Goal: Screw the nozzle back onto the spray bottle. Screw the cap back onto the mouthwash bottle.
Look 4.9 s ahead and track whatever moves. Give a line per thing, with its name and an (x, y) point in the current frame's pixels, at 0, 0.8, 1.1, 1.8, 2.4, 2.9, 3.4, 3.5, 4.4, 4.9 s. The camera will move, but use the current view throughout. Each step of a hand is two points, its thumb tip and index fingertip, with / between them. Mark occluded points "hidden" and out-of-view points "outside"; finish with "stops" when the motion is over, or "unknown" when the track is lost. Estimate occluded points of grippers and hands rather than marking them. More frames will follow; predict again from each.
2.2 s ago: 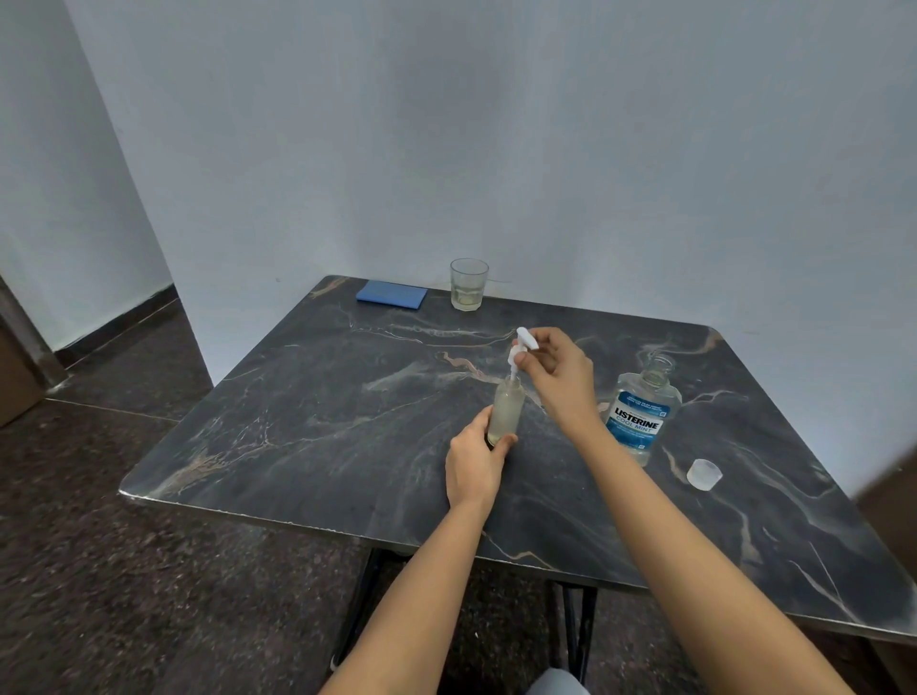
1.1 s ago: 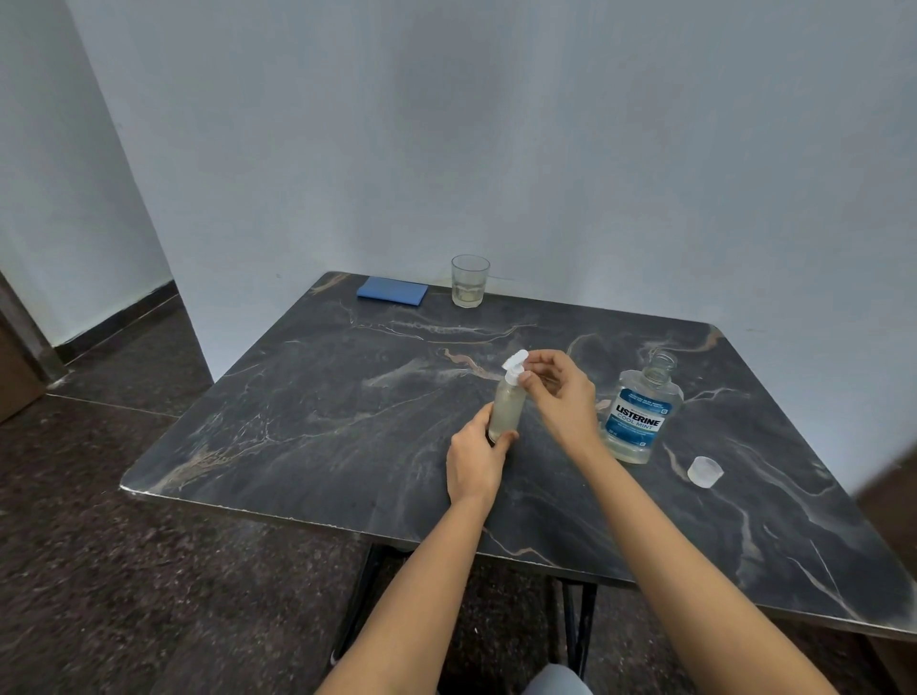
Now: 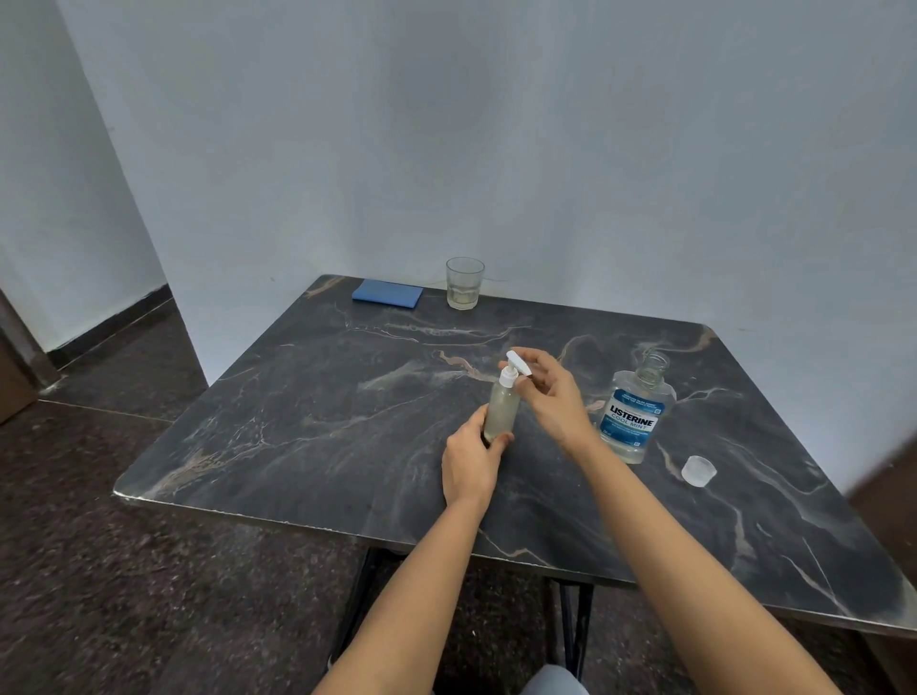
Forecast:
translucent white mouthwash cap: (698, 471) (698, 471) (698, 471) (698, 471) (698, 471) (698, 471) (690, 464) (710, 417) (658, 363) (656, 365)
left hand: (510, 433)/(496, 406) (511, 431)/(494, 407) (508, 431)/(494, 407) (504, 433)/(500, 420) (512, 433)/(492, 412) (529, 440)/(492, 419) (634, 456)/(587, 406) (637, 454)/(589, 399) (625, 444)/(607, 412) (625, 443)/(607, 415)
right hand: (515, 379)/(509, 356) (507, 381)/(496, 367) (509, 376)/(507, 361) (514, 381)/(514, 364) (508, 381)/(507, 362) (660, 461)/(661, 440) (685, 455)/(691, 446) (705, 414)/(718, 410) (655, 371)/(649, 348) (668, 365)/(637, 358)

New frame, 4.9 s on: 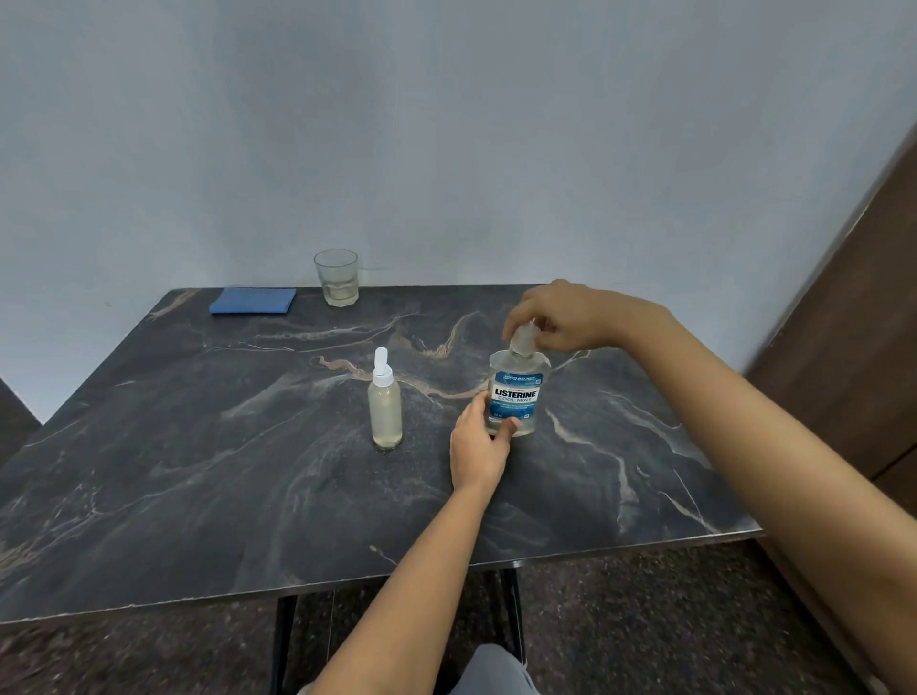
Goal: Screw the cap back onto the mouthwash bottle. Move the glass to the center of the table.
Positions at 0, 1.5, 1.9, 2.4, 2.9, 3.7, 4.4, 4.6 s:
small clear spray bottle: (385, 414) (385, 414) (385, 414) (385, 414) (385, 414) (385, 414) (378, 407) (375, 398)
white pump nozzle: (381, 365) (381, 365) (381, 365) (381, 365) (381, 365) (381, 365) (376, 358) (372, 334)
clear drinking glass: (338, 278) (338, 278) (338, 278) (338, 278) (338, 274) (258, 404) (260, 434) (261, 433)
left hand: (514, 419)/(494, 394) (474, 432)/(452, 409) (319, 367)/(290, 356) (356, 305)/(307, 284) (358, 280)/(323, 272) (289, 416)/(236, 389) (299, 453)/(245, 418) (300, 452)/(246, 417)
right hand: (533, 337)/(505, 334) (468, 300)/(489, 295) (407, 360)/(411, 349) (388, 352)/(402, 333) (385, 352)/(401, 331) (421, 413)/(407, 383) (360, 397)/(378, 369) (343, 368)/(362, 340)

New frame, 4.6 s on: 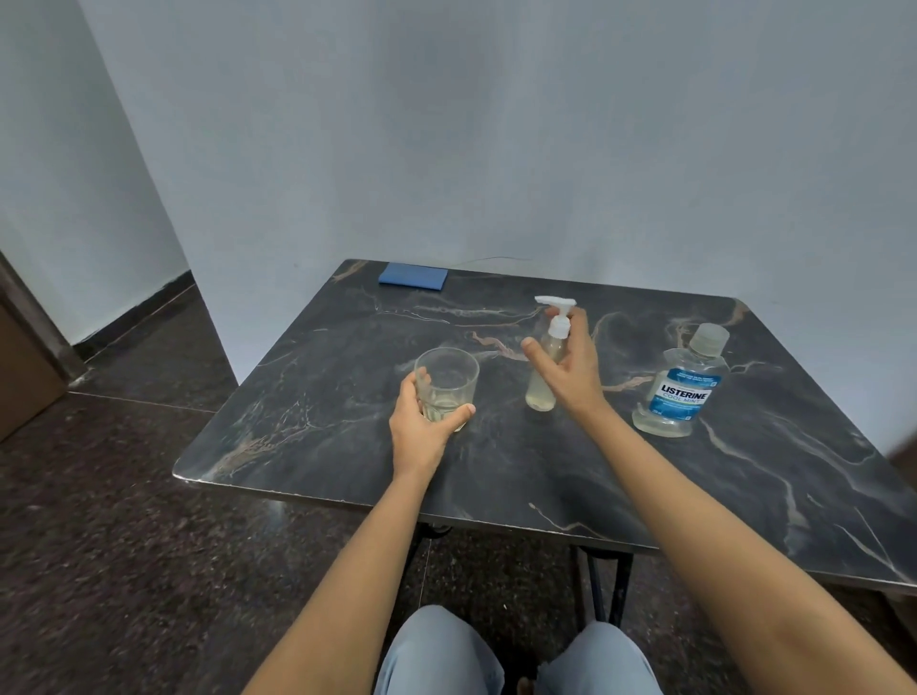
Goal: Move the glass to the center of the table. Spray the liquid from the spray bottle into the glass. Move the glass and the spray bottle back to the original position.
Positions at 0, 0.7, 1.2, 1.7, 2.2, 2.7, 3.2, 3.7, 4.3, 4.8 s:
small clear spray bottle: (546, 373) (523, 405) (518, 402) (516, 404) (517, 408) (514, 407) (512, 408) (518, 400) (563, 379) (567, 372)
white pump nozzle: (559, 312) (483, 359) (481, 355) (482, 358) (484, 363) (483, 363) (482, 365) (492, 348) (574, 328) (578, 325)
right hand: (526, 340)/(544, 318) (485, 384)/(470, 350) (481, 377)/(466, 341) (481, 379)/(470, 346) (482, 382)/(472, 356) (482, 381)/(471, 357) (483, 382)/(473, 359) (491, 369)/(484, 329) (536, 355)/(573, 314) (549, 374)/(569, 347)

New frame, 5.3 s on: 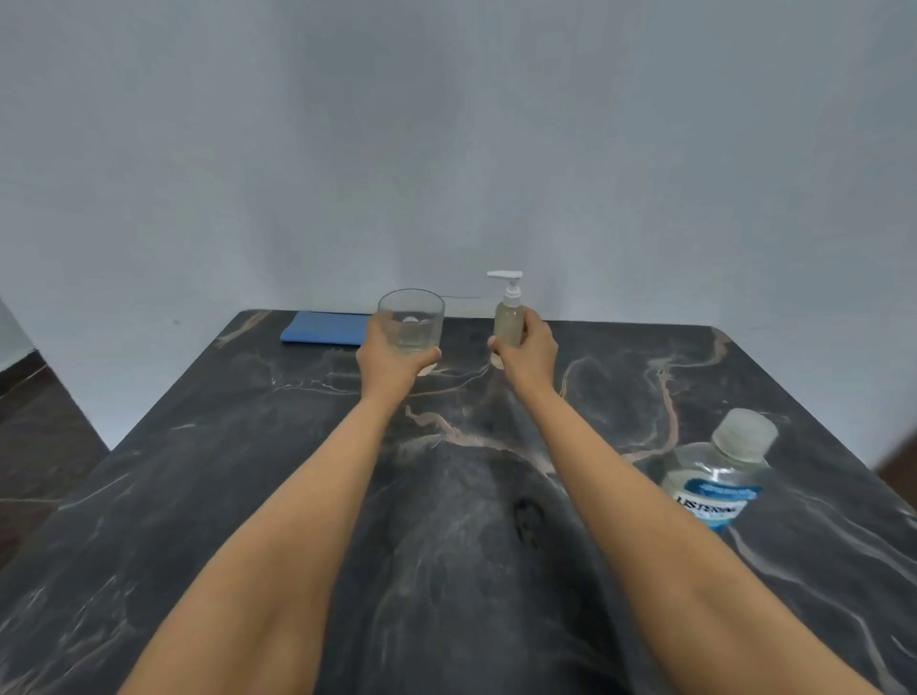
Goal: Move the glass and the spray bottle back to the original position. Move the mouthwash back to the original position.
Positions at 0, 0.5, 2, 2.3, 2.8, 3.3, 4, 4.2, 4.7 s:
small clear spray bottle: (507, 332) (485, 309) stops
white pump nozzle: (510, 282) (486, 265) stops
translucent white mouthwash cap: (745, 434) (745, 434) (745, 434) (736, 428) (673, 301) (591, 251) stops
Listerine mouthwash bottle: (711, 494) (711, 494) (711, 494) (692, 491) (648, 356) (581, 298) stops
clear drinking glass: (411, 327) (417, 302) stops
left hand: (437, 347)/(395, 314) (436, 320)/(402, 294) (533, 607)/(483, 558) (520, 579)/(479, 536) (466, 407)/(440, 386) (448, 350)/(427, 341) (329, 382)/(317, 381) (316, 390)/(309, 396) (315, 382)/(312, 395)
right hand: (495, 338)/(504, 321) (473, 318)/(491, 303) (675, 591)/(789, 559) (650, 524)/(772, 503) (607, 371)/(661, 351) (555, 312)/(592, 297) (459, 333)/(466, 317) (369, 340)/(364, 328) (348, 335)/(343, 334)

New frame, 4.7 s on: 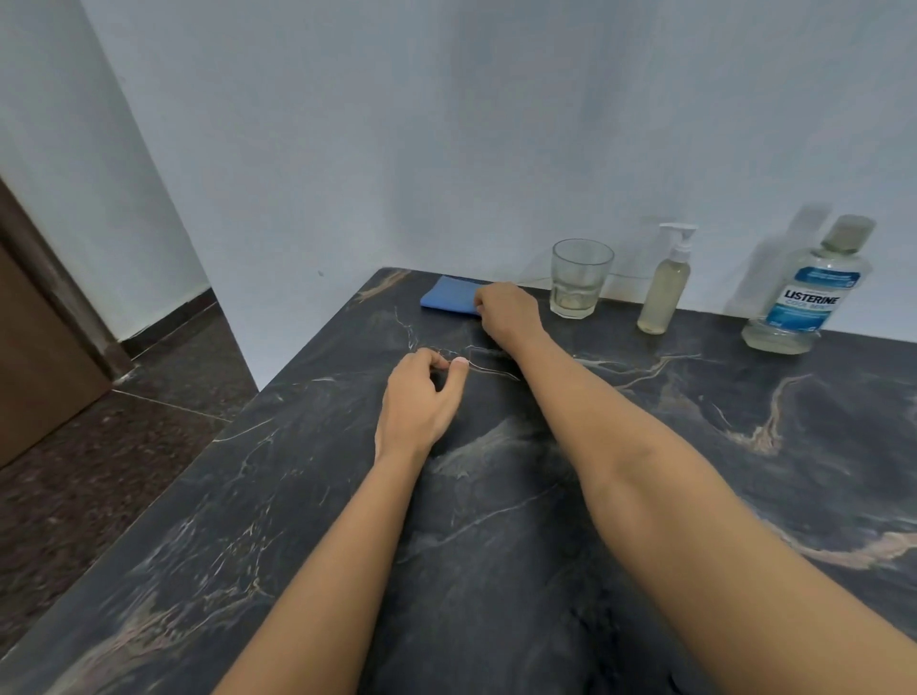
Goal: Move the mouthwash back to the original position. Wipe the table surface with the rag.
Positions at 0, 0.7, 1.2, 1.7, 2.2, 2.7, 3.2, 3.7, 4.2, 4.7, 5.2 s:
folded blue rag: (461, 297) (914, 501) outside outside outside outside outside outside outside (902, 654) outside
left hand: (459, 355)/(451, 369) (559, 505)/(556, 517) outside outside outside outside outside outside outside outside outside
right hand: (490, 305)/(484, 304) outside outside outside outside outside outside outside outside (898, 659)/(862, 570) outside

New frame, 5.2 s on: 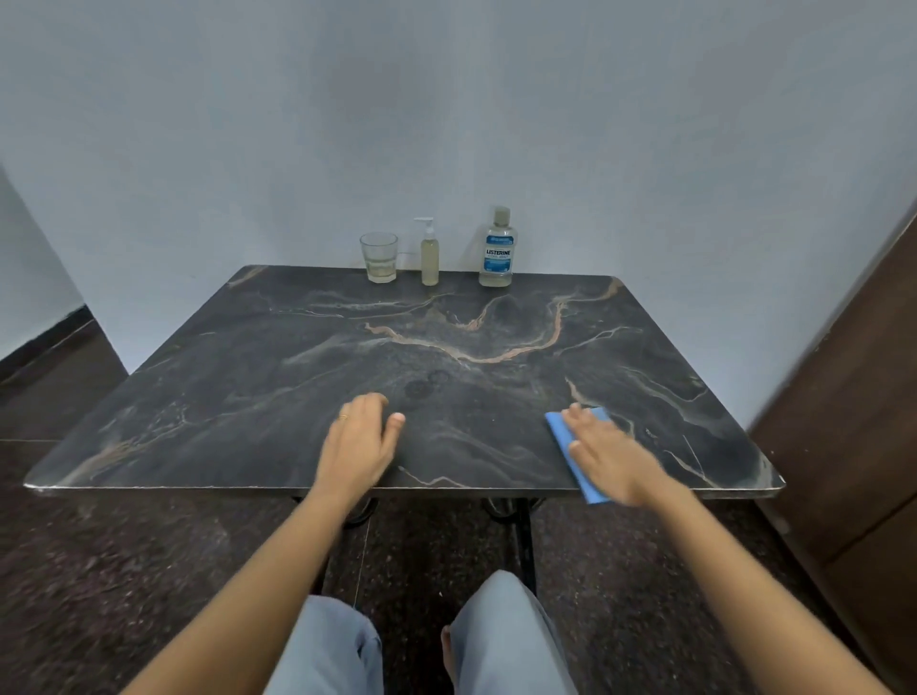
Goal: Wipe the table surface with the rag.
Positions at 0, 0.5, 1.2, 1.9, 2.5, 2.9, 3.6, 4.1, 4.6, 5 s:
folded blue rag: (589, 454) (582, 382) (368, 438) (555, 384) (343, 372) (309, 459) (513, 454) (288, 417) (403, 337) (493, 363)
left hand: (396, 415)/(383, 413) (291, 406)/(281, 404) (285, 404)/(279, 408) (263, 413)/(256, 405) (252, 407)/(245, 404) (244, 410)/(243, 411) (239, 401)/(243, 414) (226, 397)/(224, 394) (230, 400)/(231, 397) (226, 398)/(234, 404)
right hand: (574, 437)/(570, 405) (557, 369)/(565, 351) (343, 430)/(348, 398) (534, 373)/(543, 354) (319, 372)/(331, 350) (298, 451)/(296, 417) (489, 438)/(504, 409) (269, 406)/(274, 379) (387, 330)/(395, 315) (478, 354)/(489, 339)

